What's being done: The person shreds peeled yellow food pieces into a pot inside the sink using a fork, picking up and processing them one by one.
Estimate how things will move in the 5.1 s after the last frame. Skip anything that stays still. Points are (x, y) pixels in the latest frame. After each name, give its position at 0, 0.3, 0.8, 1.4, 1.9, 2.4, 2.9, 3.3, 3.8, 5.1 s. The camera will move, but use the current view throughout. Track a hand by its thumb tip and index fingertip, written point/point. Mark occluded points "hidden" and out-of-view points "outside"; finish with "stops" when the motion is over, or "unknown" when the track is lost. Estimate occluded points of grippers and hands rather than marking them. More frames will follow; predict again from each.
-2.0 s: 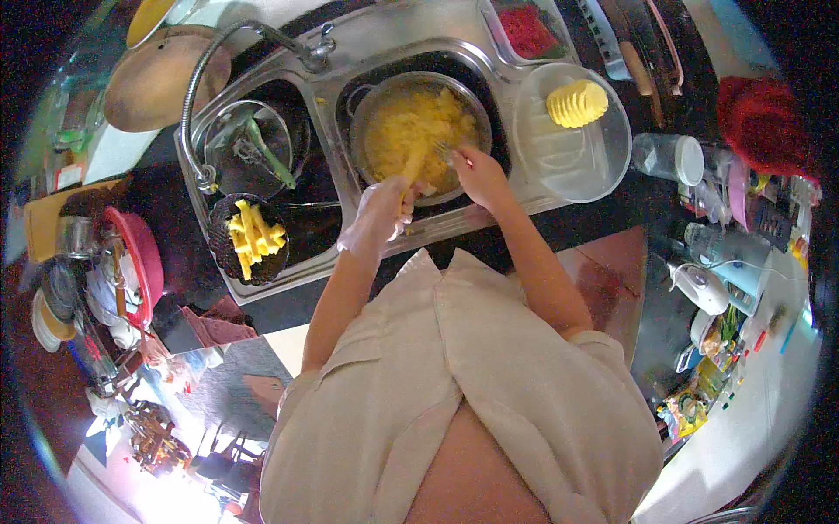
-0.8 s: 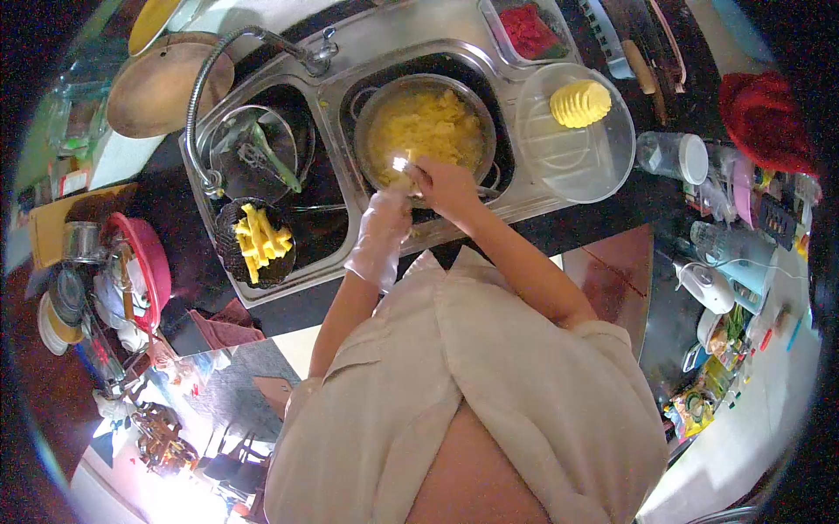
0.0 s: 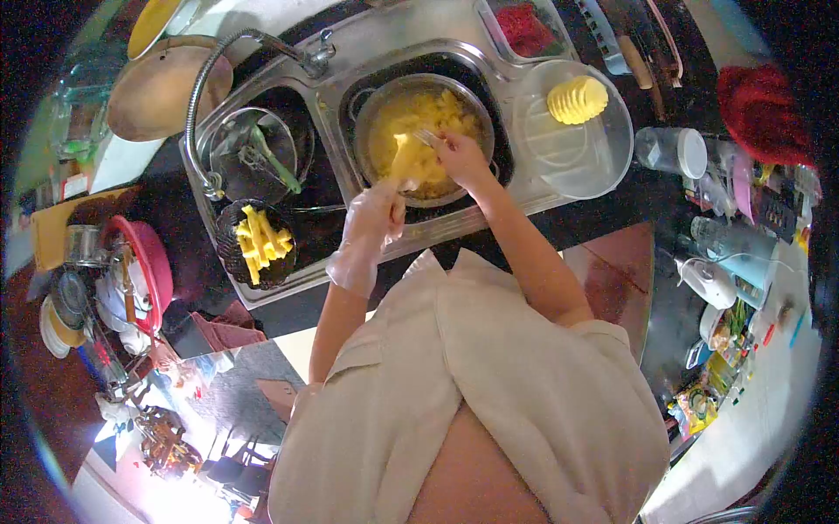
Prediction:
metal fork: (439, 144) (438, 141) (414, 170) (402, 165) (408, 159) (439, 152) (427, 164) (428, 169) (421, 165) (431, 145)
pineapple core stick: (397, 170) (403, 191) (403, 192) (396, 190) (398, 191) (396, 197) (405, 190) (410, 189) (410, 186) (402, 189)
left hand: (400, 183)/(406, 195) (407, 168)/(417, 179) (401, 171)/(406, 181) (402, 177)/(406, 180) (400, 176)/(406, 182) (398, 178)/(408, 187) (407, 169)/(414, 181) (413, 167)/(419, 178) (408, 180)/(412, 193) (412, 167)/(416, 190)
right hand: (434, 139)/(434, 146) (431, 149)/(429, 146) (417, 176)/(420, 170) (401, 175)/(399, 161) (410, 166)/(411, 157) (430, 150)/(434, 148) (430, 164)/(433, 161) (430, 171)/(432, 166) (426, 172)/(427, 168) (425, 153)/(428, 155)

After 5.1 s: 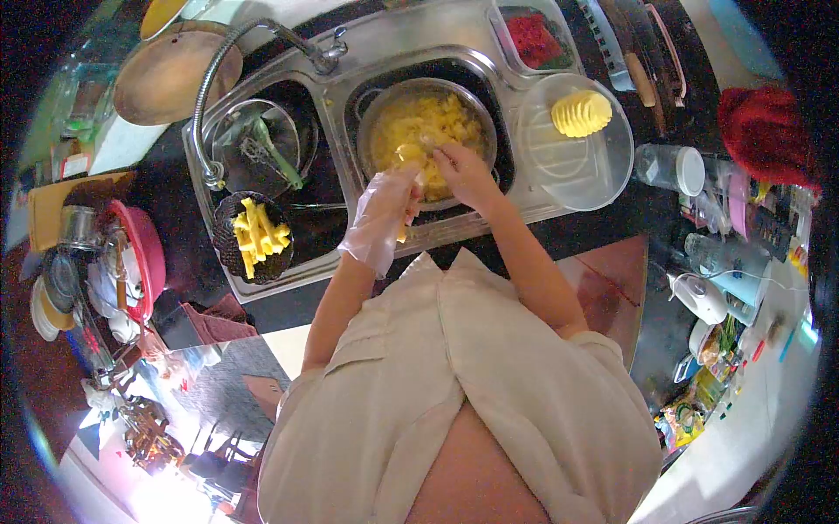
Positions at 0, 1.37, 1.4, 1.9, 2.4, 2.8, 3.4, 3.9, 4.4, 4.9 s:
metal fork: (435, 148) (457, 152) (458, 153) (437, 147) (420, 167) (414, 167) (434, 157) (442, 160) (408, 164) (419, 137)
pineapple core stick: (405, 190) (413, 173) (415, 174) (408, 195) (399, 195) (403, 194) (402, 193) (402, 196) (397, 190) (384, 206)
left hand: (416, 169)/(418, 192) (405, 201)/(419, 175) (408, 201)/(420, 178) (413, 170)/(423, 176) (414, 173)/(419, 188) (409, 168)/(414, 186) (409, 173)/(409, 188) (408, 163)/(412, 179) (404, 177)/(405, 181) (395, 182)/(401, 189)
right hand: (429, 156)/(431, 158) (440, 150)/(448, 142) (443, 146)/(452, 137) (430, 153)/(426, 150) (429, 175)/(432, 173) (427, 176)/(429, 168) (433, 169)/(437, 163) (445, 165)/(443, 164) (404, 182)/(406, 165) (420, 144)/(423, 139)

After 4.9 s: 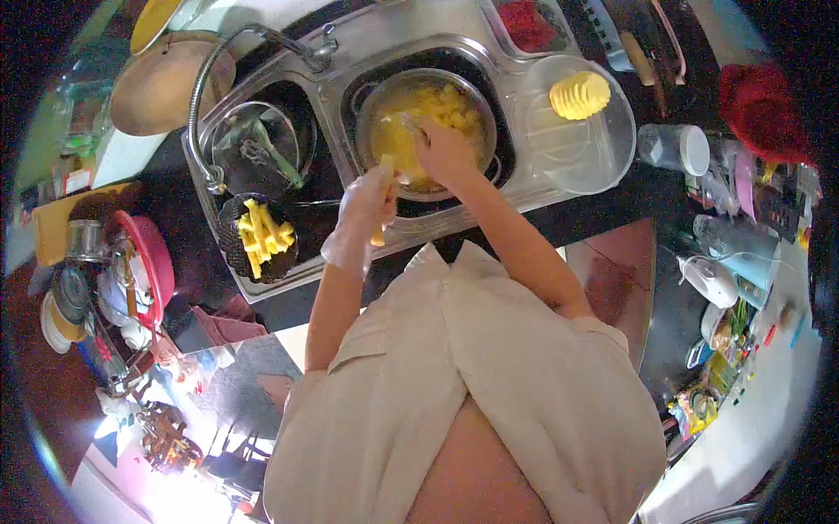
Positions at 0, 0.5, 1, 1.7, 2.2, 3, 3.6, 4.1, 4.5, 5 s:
metal fork: (416, 128) (450, 138) (426, 153) (419, 134) (433, 125) (435, 136) (431, 137) (416, 159) (431, 132) (417, 151)
pineapple core stick: (384, 199) (396, 188) (405, 184) (404, 171) (409, 160) (392, 170) (395, 164) (394, 166) (398, 161) (393, 157)
left hand: (394, 174)/(400, 182) (395, 151)/(410, 165) (397, 143)/(412, 160) (405, 171)/(405, 189) (413, 177)/(418, 185) (402, 190)/(406, 181) (405, 181)/(402, 180) (404, 179)/(403, 179) (404, 178)/(402, 178) (397, 176)/(400, 171)
right hand: (417, 135)/(420, 130) (452, 144)/(456, 147) (426, 159)/(430, 154) (416, 139)/(418, 129) (428, 124)/(426, 122) (431, 150)/(429, 136) (423, 151)/(428, 137) (420, 165)/(422, 161) (431, 147)/(430, 133) (426, 161)/(426, 156)

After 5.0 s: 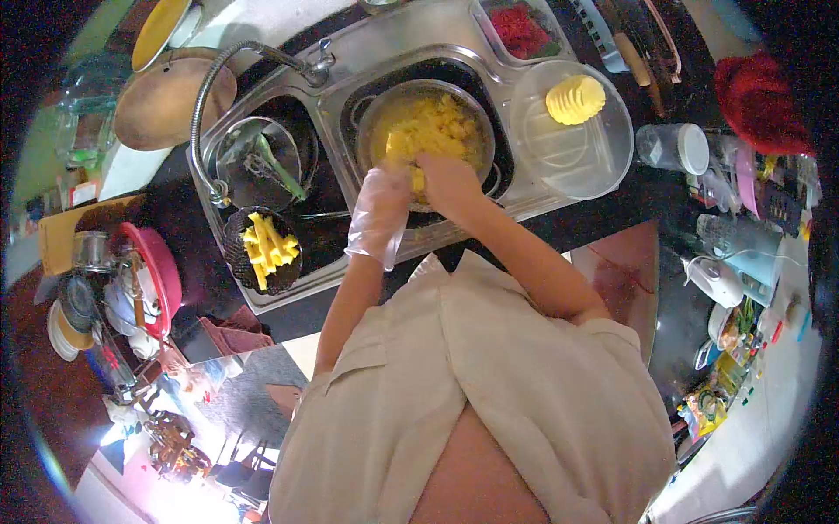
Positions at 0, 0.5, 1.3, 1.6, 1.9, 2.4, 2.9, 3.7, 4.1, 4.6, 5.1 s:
metal fork: (416, 162) (412, 159) (430, 126) (424, 161) (421, 160) (424, 154) (454, 138) (409, 161) (415, 152) (455, 158) (472, 177)
pineapple core stick: (392, 169) (394, 161) (406, 166) (398, 172) (397, 175) (405, 176) (403, 159) (395, 186) (378, 185) (406, 176) (396, 140)
left hand: (397, 187)/(400, 182) (405, 174)/(407, 167) (416, 188)/(419, 171) (403, 190)/(409, 168) (402, 196)/(409, 179) (413, 183)/(406, 190) (403, 162)/(415, 172) (404, 180)/(407, 182) (372, 183)/(383, 189) (394, 194)/(394, 176) (410, 157)/(408, 141)
right hand: (424, 172)/(425, 166) (419, 162)/(416, 151) (439, 139)/(443, 135) (429, 165)/(431, 160) (422, 166)/(423, 158) (424, 163)/(431, 158) (454, 125)/(449, 139) (413, 167)/(412, 159) (412, 155)/(410, 149) (419, 152)/(423, 152) (448, 141)/(446, 137)

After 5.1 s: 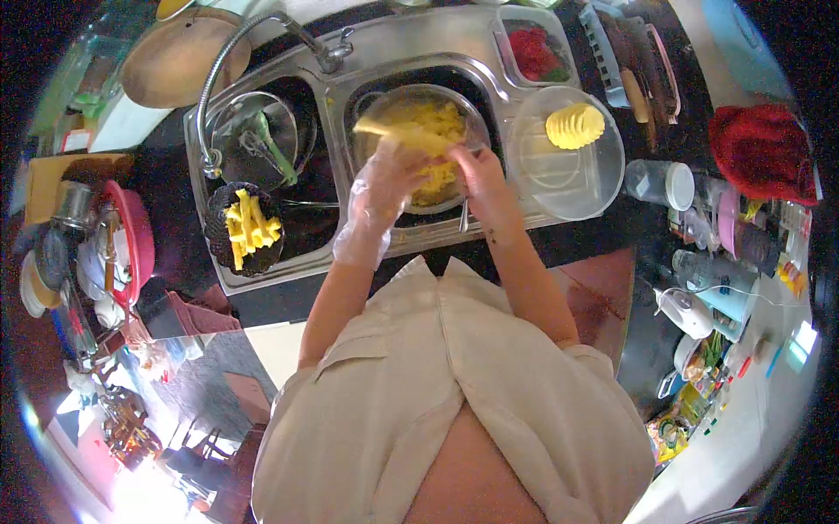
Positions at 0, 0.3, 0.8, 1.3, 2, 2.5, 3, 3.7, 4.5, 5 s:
metal fork: (469, 183) (464, 179) (432, 180) (431, 152) (412, 180) (456, 169) (462, 167) (458, 198) (482, 200) (485, 185)
pineapple core stick: (405, 135) (387, 133) (413, 148) (406, 176) (407, 176) (401, 179) (217, 244) (256, 232) hidden hidden
peeled spiral-cut pineapple: (574, 126) (574, 126) (574, 126) (574, 126) (574, 126) (574, 126) (574, 126) (574, 126) (585, 103) (366, 136)
left hand: (412, 155)/(412, 140) (400, 150)/(411, 146) (410, 170)/(419, 169) (397, 190)/(401, 208) (400, 210)/(403, 197) (392, 198)/(391, 188) (229, 261)/(231, 258) (464, 132)/(441, 104) (613, 116)/(606, 99) (353, 116)/(375, 112)
right hand: (452, 145)/(450, 141) (434, 157)/(430, 152) (423, 177)/(425, 173) (423, 156)/(429, 156) (404, 184)/(411, 181) (427, 148)/(429, 155) (439, 147)/(436, 151) (451, 197)/(456, 186) (472, 191)/(468, 192) (482, 175)/(480, 176)

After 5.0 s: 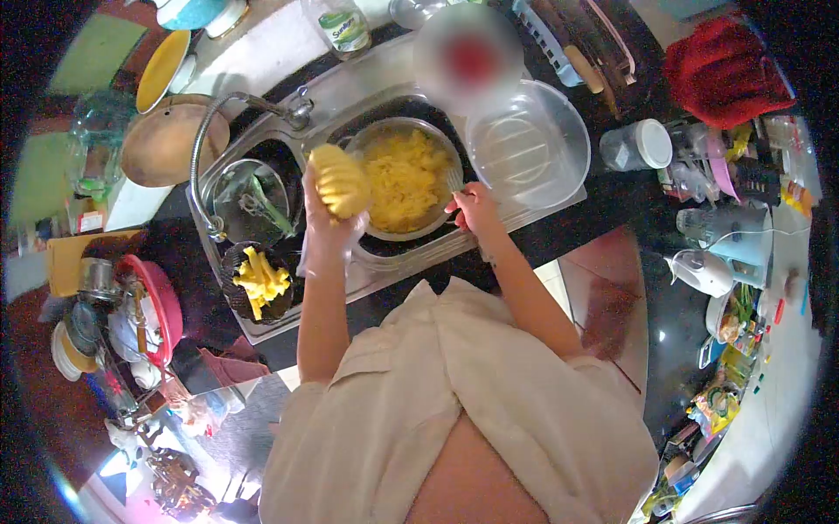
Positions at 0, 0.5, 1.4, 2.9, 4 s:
metal fork: (461, 199) (424, 183) (384, 189) (401, 179) (408, 176)
peeled spiral-cut pineapple: (338, 181) (352, 208) (351, 209) (375, 195) (370, 193)
left hand: (316, 167)/(335, 159) (329, 197)/(346, 192) (329, 197)/(350, 193) (374, 180)/(373, 170) (371, 185)/(367, 171)
right hand: (455, 190)/(455, 191) (423, 185)/(426, 181) (375, 172)/(390, 175) (405, 183)/(402, 176) (408, 185)/(407, 180)

